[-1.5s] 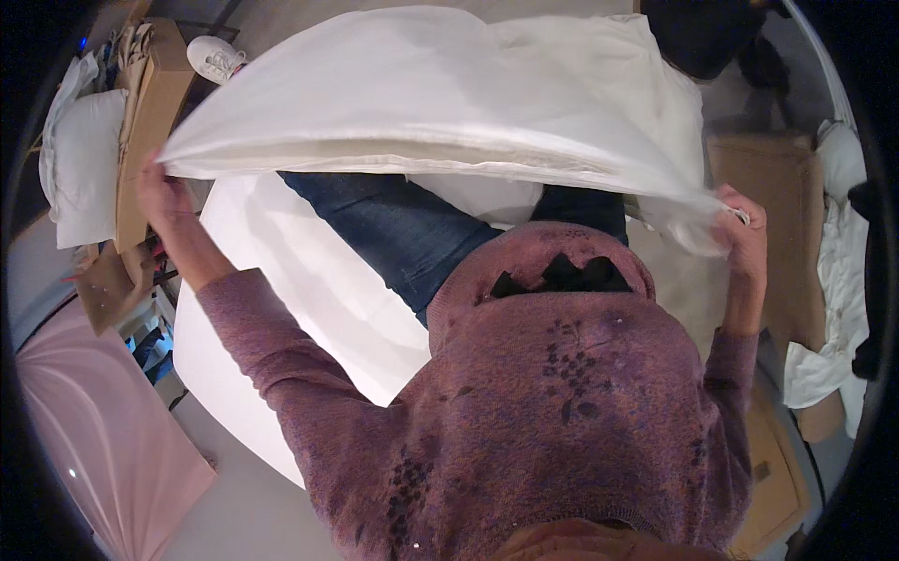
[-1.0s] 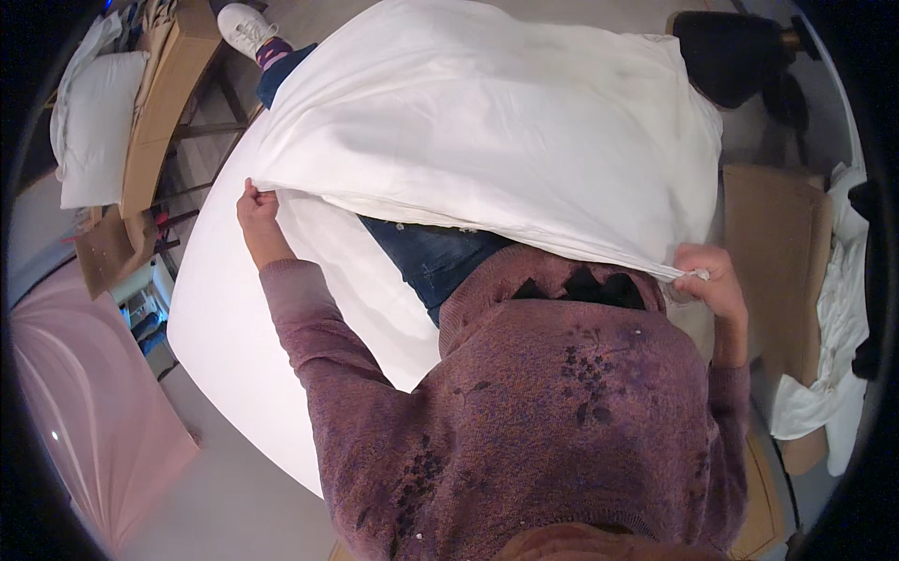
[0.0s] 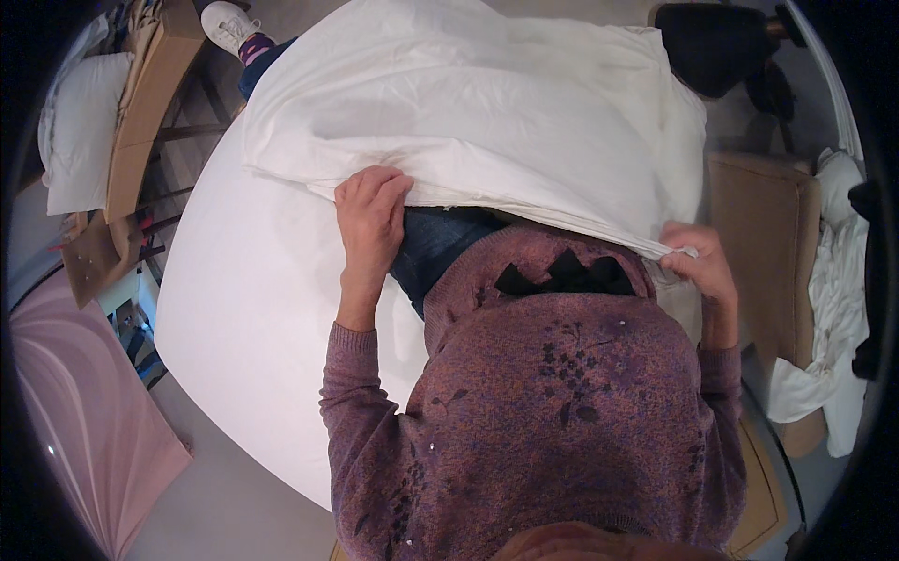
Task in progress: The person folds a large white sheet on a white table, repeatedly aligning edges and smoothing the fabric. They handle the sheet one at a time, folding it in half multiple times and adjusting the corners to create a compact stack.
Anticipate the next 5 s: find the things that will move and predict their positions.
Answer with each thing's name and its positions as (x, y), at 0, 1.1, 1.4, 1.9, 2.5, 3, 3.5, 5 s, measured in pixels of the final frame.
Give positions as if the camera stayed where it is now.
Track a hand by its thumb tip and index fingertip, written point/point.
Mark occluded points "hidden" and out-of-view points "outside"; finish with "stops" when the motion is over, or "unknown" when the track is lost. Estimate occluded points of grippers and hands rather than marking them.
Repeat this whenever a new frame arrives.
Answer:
large white sheet: (471, 119) (487, 126) (460, 129) (474, 127) (462, 123) (480, 118) (533, 108) (627, 141)
left hand: (401, 191)/(406, 180) (433, 212)/(452, 208) (392, 180)/(408, 166) (275, 160)/(288, 131) (240, 159)/(250, 150) (229, 163)/(239, 160) (160, 105)/(170, 96) (595, 163)/(606, 168)
right hand: (662, 264)/(667, 258) (662, 263)/(665, 257) (661, 270)/(665, 262) (659, 274)/(662, 266) (659, 274)/(666, 269) (661, 273)/(667, 270) (668, 259)/(669, 253) (730, 155)/(704, 145)

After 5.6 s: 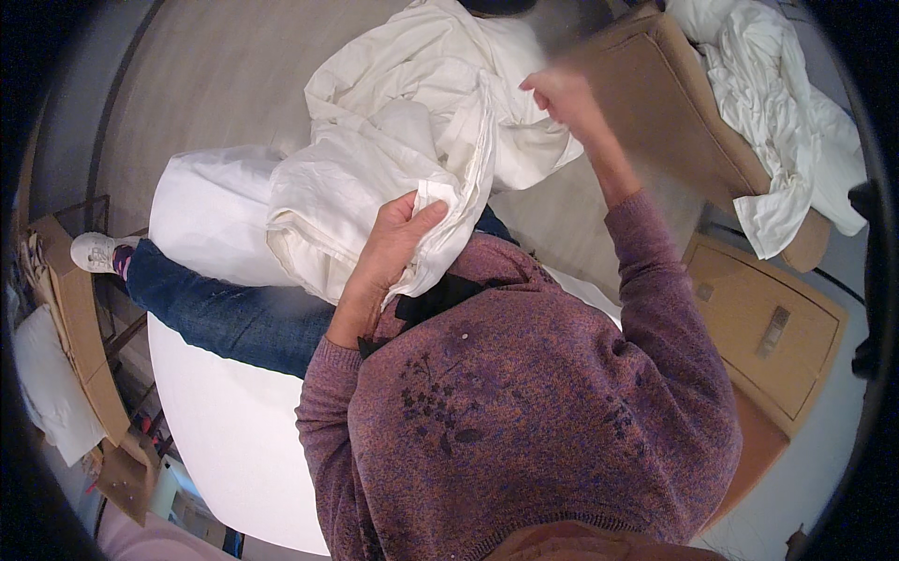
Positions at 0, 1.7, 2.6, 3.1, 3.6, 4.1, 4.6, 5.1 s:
large white sheet: (414, 140) (431, 162) (438, 141) (427, 145) (421, 129) (448, 135) (436, 152) (430, 182)
left hand: (442, 205)/(451, 196) (399, 135)/(401, 110) (390, 134)/(404, 130) (494, 201)/(496, 202) (469, 167)/(478, 168) (409, 141)/(413, 129) (392, 134)/(398, 123) (403, 136)/(419, 122)
right hand: (534, 84)/(529, 95) (437, 316)/(424, 298) (603, 46)/(588, 43) (619, 64)/(602, 61) (542, 52)/(532, 44) (536, 61)/(525, 55) (507, 113)/(492, 108) (434, 146)/(424, 138)

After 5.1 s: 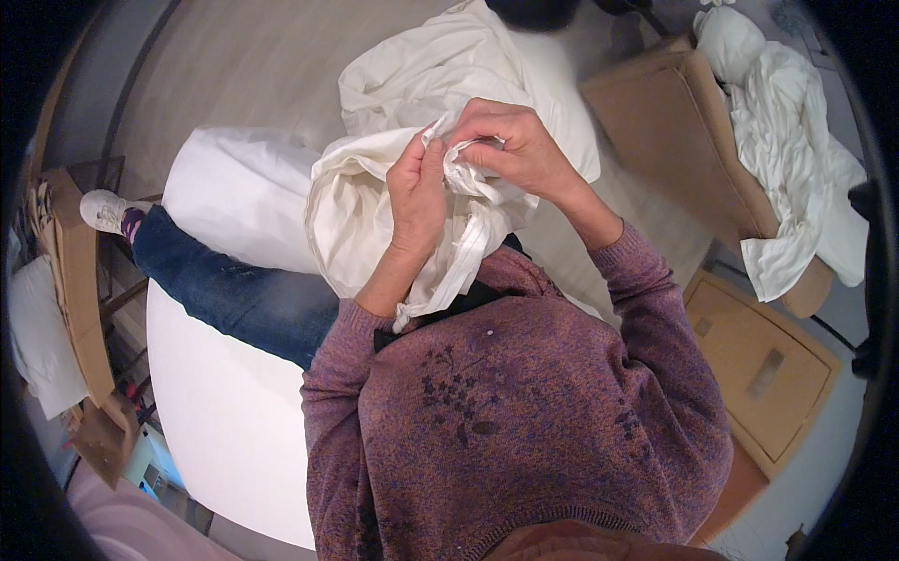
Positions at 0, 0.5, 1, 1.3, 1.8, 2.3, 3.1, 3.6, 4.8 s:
large white sheet: (457, 189) (462, 194) (450, 184) (433, 167) (431, 167) (425, 169) (497, 66) (603, 42) (526, 63)
left hand: (436, 140)/(452, 129) (448, 150)/(469, 152) (435, 176)/(446, 171) (403, 253)/(410, 244) (343, 256)/(321, 238) (334, 262)/(358, 254) (237, 179)/(244, 177) (253, 85)/(245, 80) (239, 162)/(249, 152)
right hand: (466, 154)/(457, 145) (465, 146)/(457, 135) (492, 129)/(480, 121) (533, 86)/(527, 72) (583, 28)/(575, 21) (585, 25)/(582, 18) unknown

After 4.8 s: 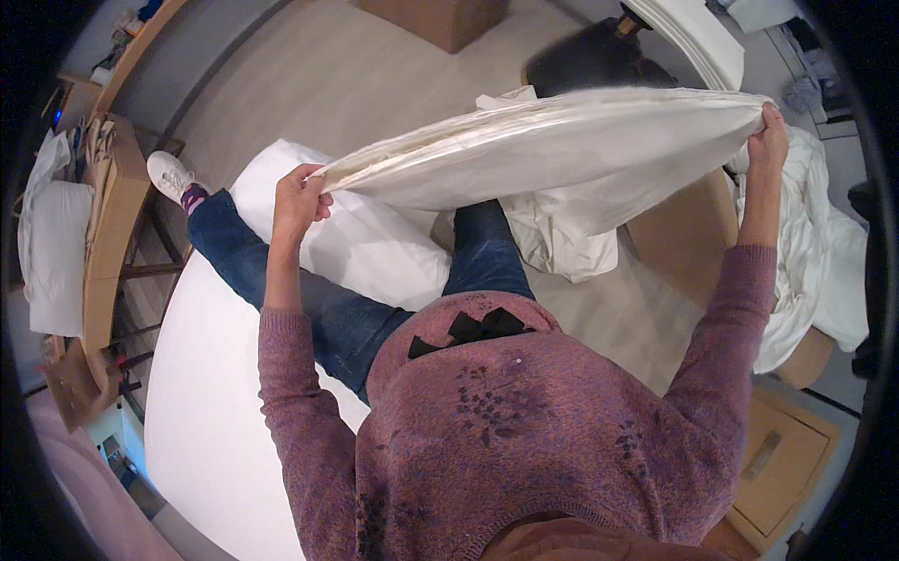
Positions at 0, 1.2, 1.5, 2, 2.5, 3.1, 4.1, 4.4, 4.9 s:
large white sheet: (562, 147) (516, 192) (513, 209) (514, 203) (509, 209) (525, 213) (532, 226) (527, 230) (528, 236)
left hand: (319, 177)/(328, 172) (292, 216)/(298, 209) (299, 219)/(299, 205) (309, 217)/(314, 203) (369, 261)/(355, 242) (405, 270)/(404, 260) (440, 252)/(445, 243) (424, 259)/(429, 249) (431, 293)/(433, 285)
right hand: (764, 103)/(766, 103) (792, 191)/(789, 190) (791, 219)/(790, 211) (796, 214)/(794, 206) (794, 216)/(793, 207) (785, 224)/(785, 222) (784, 223)/(782, 231) (780, 222)/(780, 224) (773, 218)/(772, 210)

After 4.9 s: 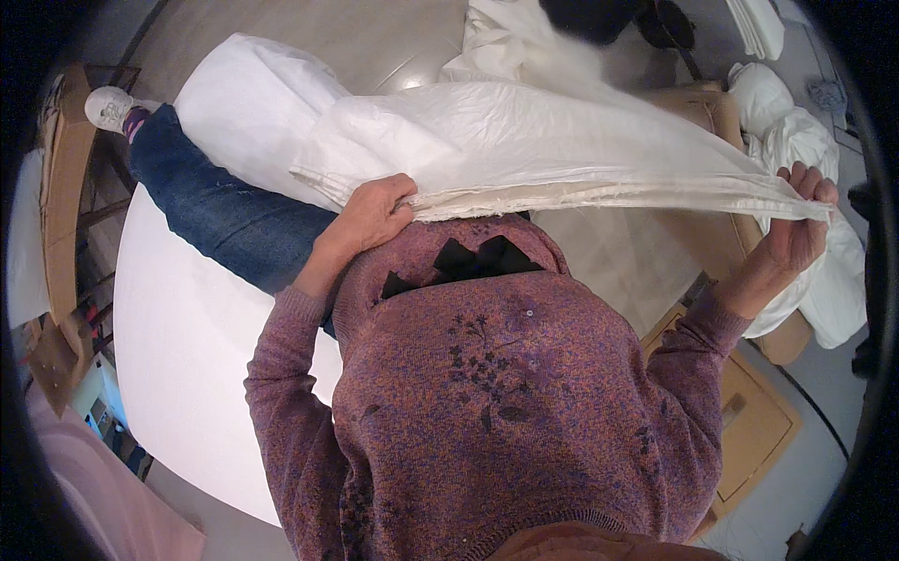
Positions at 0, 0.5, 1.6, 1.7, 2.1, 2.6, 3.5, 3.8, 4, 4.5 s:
large white sheet: (541, 147) (551, 139) (577, 102) (576, 99) (542, 101) (492, 91) (463, 135) (468, 135) (468, 119) (160, 260)
left hand: (408, 206)/(410, 196) (444, 225)/(434, 205) (432, 179)/(426, 174) (428, 178)/(424, 171) (410, 186)/(407, 177) (337, 149)/(347, 145) (311, 159)/(320, 147) (316, 142)/(328, 132) (261, 137)/(276, 121) (101, 462)/(69, 431)
right hand: (815, 209)/(813, 200) (808, 180)/(805, 154) (768, 74)/(771, 73) (768, 70)/(771, 68) (731, 23)/(735, 20) outside (520, 160)/(517, 164) (527, 159)/(525, 164) (611, 117)/(598, 122) outside

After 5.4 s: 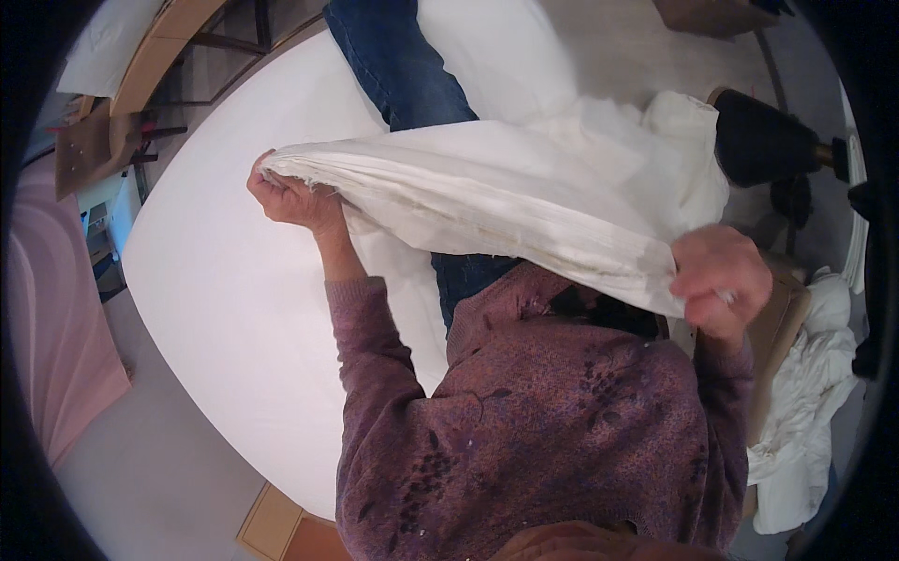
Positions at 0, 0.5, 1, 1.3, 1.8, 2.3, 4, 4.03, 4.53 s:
large white sheet: (513, 189) (522, 184) (511, 188) (511, 189) (511, 185) (506, 186) (558, 188) (566, 188) (613, 178)
left hand: (282, 163)/(274, 157) (337, 142)/(334, 132) (352, 181)/(367, 182) (361, 161)/(370, 184) (326, 155)/(335, 172) (344, 176)/(349, 182) (476, 233)/(464, 190) (498, 238)/(489, 187) (605, 240)/(604, 206)
right hand: (665, 308)/(669, 285) (559, 265)/(560, 255) (559, 261)/(560, 250) (560, 259)/(559, 251) (561, 253)/(559, 249) (566, 242)/(564, 240) (602, 218)/(595, 215) (606, 216)/(598, 213) (633, 239)/(631, 211)

